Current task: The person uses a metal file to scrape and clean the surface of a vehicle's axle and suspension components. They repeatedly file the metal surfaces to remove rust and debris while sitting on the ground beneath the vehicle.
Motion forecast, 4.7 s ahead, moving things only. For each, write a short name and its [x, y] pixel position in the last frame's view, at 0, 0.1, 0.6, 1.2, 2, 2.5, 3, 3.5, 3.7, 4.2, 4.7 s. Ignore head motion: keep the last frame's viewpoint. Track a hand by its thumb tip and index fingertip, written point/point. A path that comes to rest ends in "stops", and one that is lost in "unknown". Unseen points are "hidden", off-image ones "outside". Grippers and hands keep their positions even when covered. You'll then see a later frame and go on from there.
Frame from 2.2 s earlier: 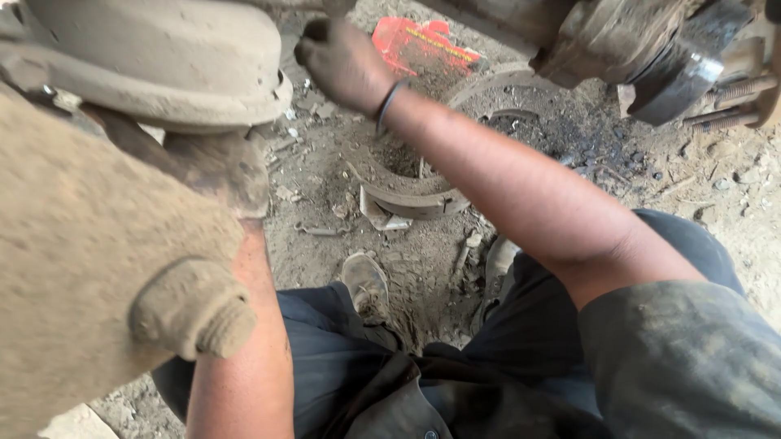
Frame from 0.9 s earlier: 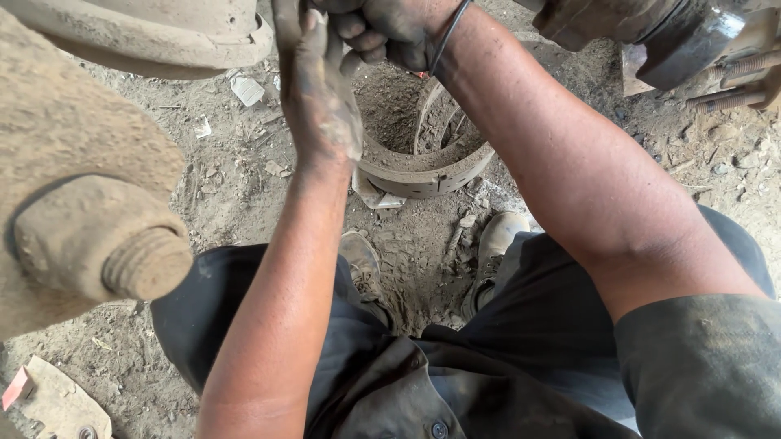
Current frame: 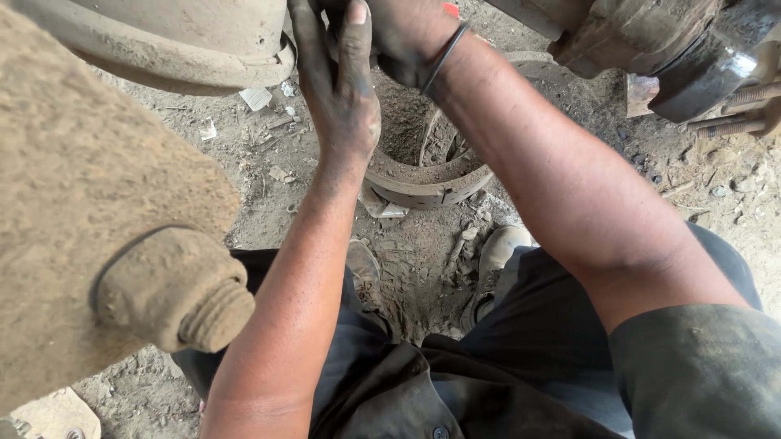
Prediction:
thin flat metal file: hidden hidden hidden hidden [342, 28] [354, 7] [332, 5] outside outside outside outside
left hand: [357, 26]/outside [359, 17]/outside [371, 9]/outside [386, 17]/outside [372, 34]/[357, 21] [341, 37]/[347, 40] [325, 47]/[323, 28] [296, 98]/[261, 78] [303, 84]/[279, 71] [290, 68]/[291, 77] [291, 69]/[277, 60]
right hand: outside/[323, 19] outside/[316, 9] [329, 0]/[330, 17] [340, 3]/[343, 15] [363, 60]/[356, 60] [336, 60]/[326, 54] [328, 37]/[319, 40] outside/[318, 42] outside/[335, 44] outside/[337, 32] outside/[322, 42]

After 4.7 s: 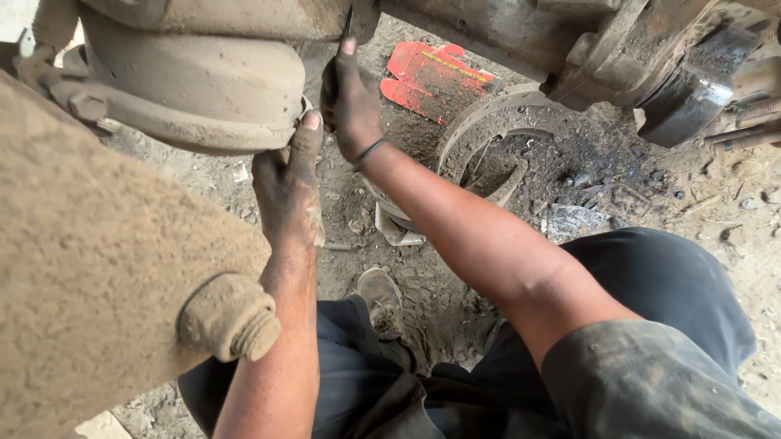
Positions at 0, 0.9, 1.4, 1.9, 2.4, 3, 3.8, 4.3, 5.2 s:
thin flat metal file: [348, 26] [368, 75] [363, 72] [359, 69] hidden hidden hidden [389, 162] [373, 60]
left hand: [310, 120]/[300, 109] [281, 134]/[279, 109] [325, 115]/[288, 102] [245, 136]/[293, 115] [333, 131]/[289, 105] [377, 227]/[372, 227] [389, 239]/[383, 229] [370, 170]/[368, 169] [336, 149]/[315, 112]
right hand: [350, 39]/[338, 88] [372, 65]/[382, 59] [376, 48]/[380, 40] [379, 74]/[380, 78] [388, 108]/[398, 110] [423, 156]/[429, 151] [411, 174]/[415, 176] [390, 163]/[388, 156] [390, 75]/[391, 88]

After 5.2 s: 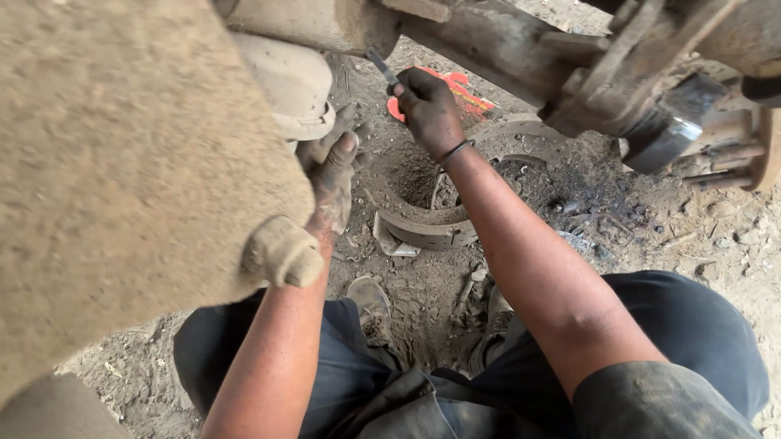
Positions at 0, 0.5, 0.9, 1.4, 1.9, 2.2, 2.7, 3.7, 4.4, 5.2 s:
thin flat metal file: [383, 69] [381, 69] [380, 71] [372, 103] [383, 73] [389, 63] [373, 58] [366, 56] [358, 59] [351, 52]
left hand: [344, 144]/[325, 110] [323, 164]/[303, 134] [327, 172]/[305, 142] [390, 132]/[360, 103] [364, 125]/[356, 127] [352, 106]/[340, 102] [327, 105]/[312, 92] [247, 157]/[284, 117] [253, 145]/[301, 103] [233, 156]/[299, 107]
right hand: [397, 85]/[397, 97] [386, 79]/[387, 93] [391, 86]/[390, 98] [389, 111]/[386, 106] [392, 97]/[391, 76] [395, 76]/[399, 85] [383, 71]/[382, 81] [372, 70]/[373, 85] [363, 69]/[365, 78] [362, 68]/[363, 87]

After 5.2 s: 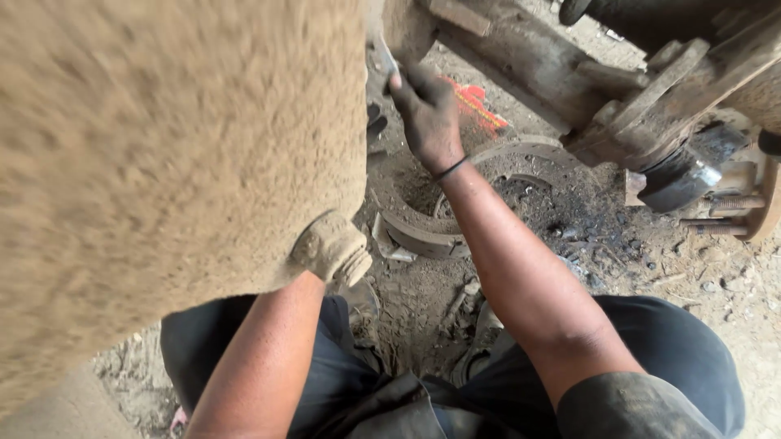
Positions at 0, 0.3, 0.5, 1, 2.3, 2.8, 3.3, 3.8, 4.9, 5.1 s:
thin flat metal file: [386, 56] [403, 61] [392, 37] [383, 67] [377, 57] [386, 69] [374, 61] [403, 67] [397, 67] [393, 67]
right hand: [395, 74]/[392, 92] [404, 71]/[401, 94] [401, 70]/[398, 92] [391, 84]/[391, 89] [388, 79]/[387, 88] [390, 80]/[392, 80] [392, 76]/[393, 79] [416, 65]/[422, 74] [404, 81]/[401, 94] [400, 81]/[400, 97]

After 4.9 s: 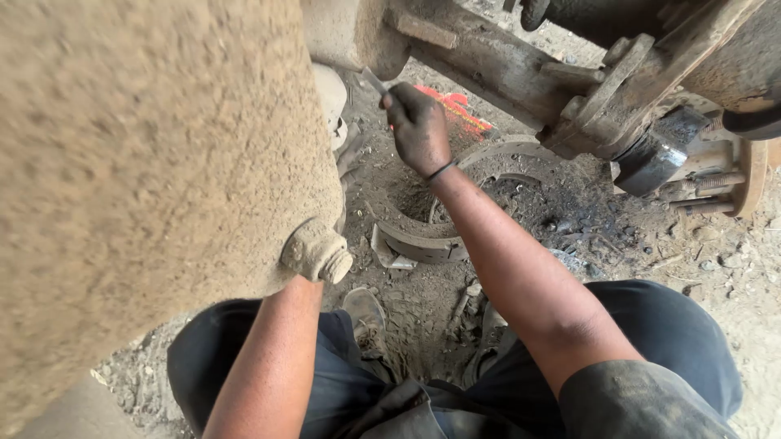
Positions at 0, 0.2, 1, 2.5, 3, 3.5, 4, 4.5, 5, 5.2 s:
thin flat metal file: [376, 83] [372, 83] [371, 57] [402, 36] [383, 63] [388, 55] [388, 53] [393, 71] [400, 79] [401, 59]
right hand: [385, 95]/[382, 107] [380, 96]/[382, 111] [383, 88]/[384, 103] [399, 65]/[393, 82] [385, 82]/[383, 100] [394, 71]/[397, 91] [397, 79]/[394, 96] [394, 96]/[386, 111] [407, 101]/[402, 115] [404, 84]/[402, 97]

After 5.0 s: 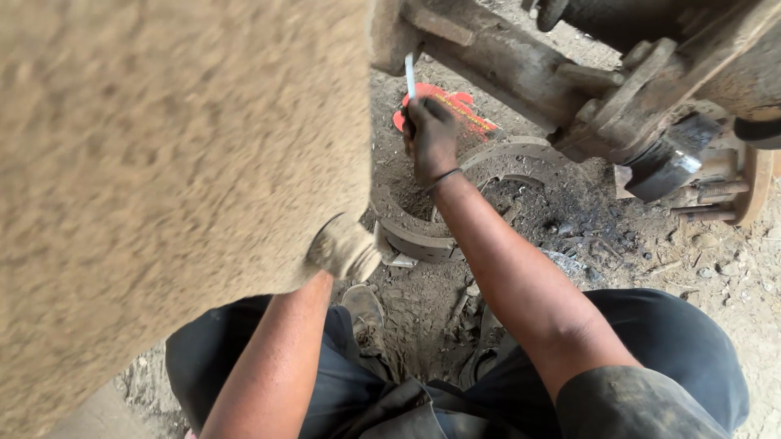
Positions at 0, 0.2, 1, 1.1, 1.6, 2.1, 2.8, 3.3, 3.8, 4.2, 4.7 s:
thin flat metal file: [410, 77] [413, 56] hidden hidden hidden hidden [444, 66] [424, 62] hidden hidden hidden
left hand: [262, 162]/[323, 122] [265, 159]/[324, 120] [269, 168]/[322, 135] [269, 167]/[321, 135] [273, 162]/[320, 133] [288, 154]/[331, 129] [305, 169]/[330, 158] [304, 182]/[326, 175] [304, 186]/[325, 180] [310, 183]/[329, 178] [320, 178]/[336, 174]
right hand: [416, 99]/[410, 113] [415, 81]/[412, 94] [421, 79]/[401, 79] [424, 84]/[398, 84] [462, 66]/[429, 71] [457, 44]/[463, 62] [444, 67]/[438, 84] [429, 58]/[420, 74] [433, 60]/[433, 69] [446, 51]/[457, 63] [449, 63]/[449, 75]

